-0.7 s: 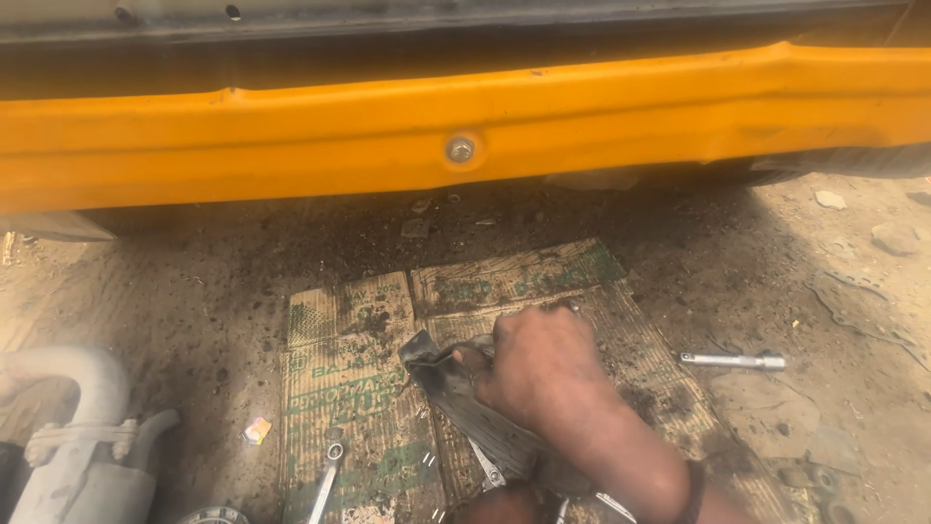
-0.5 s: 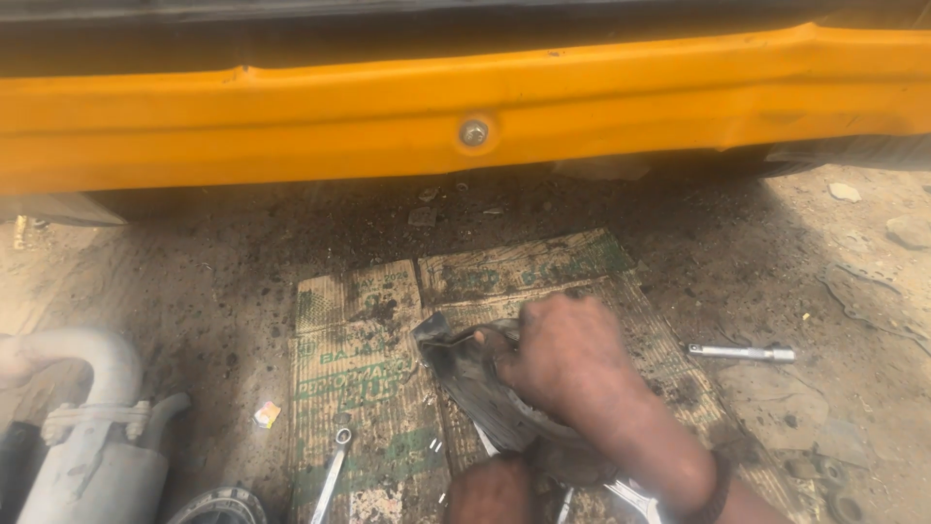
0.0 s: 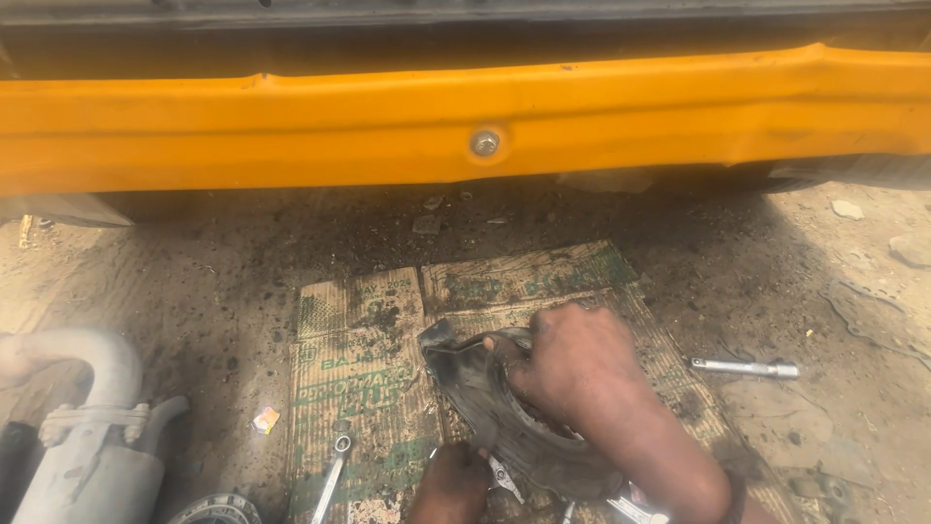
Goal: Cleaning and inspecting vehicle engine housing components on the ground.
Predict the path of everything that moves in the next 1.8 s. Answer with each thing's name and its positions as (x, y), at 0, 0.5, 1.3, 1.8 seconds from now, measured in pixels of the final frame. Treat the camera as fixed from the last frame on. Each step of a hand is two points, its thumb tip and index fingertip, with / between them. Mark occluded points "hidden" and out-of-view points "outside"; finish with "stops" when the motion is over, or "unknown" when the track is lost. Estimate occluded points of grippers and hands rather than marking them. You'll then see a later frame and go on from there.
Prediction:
dark engine housing cover with round opening: (521, 416) (529, 405) (537, 406) (541, 413)
left hand: (482, 449)/(477, 456) (518, 456)/(503, 442) (468, 423)/(470, 418) (492, 442)/(481, 437)
right hand: (504, 361)/(552, 374) (515, 338)/(566, 358) (524, 322)/(571, 334) (540, 336)/(572, 339)

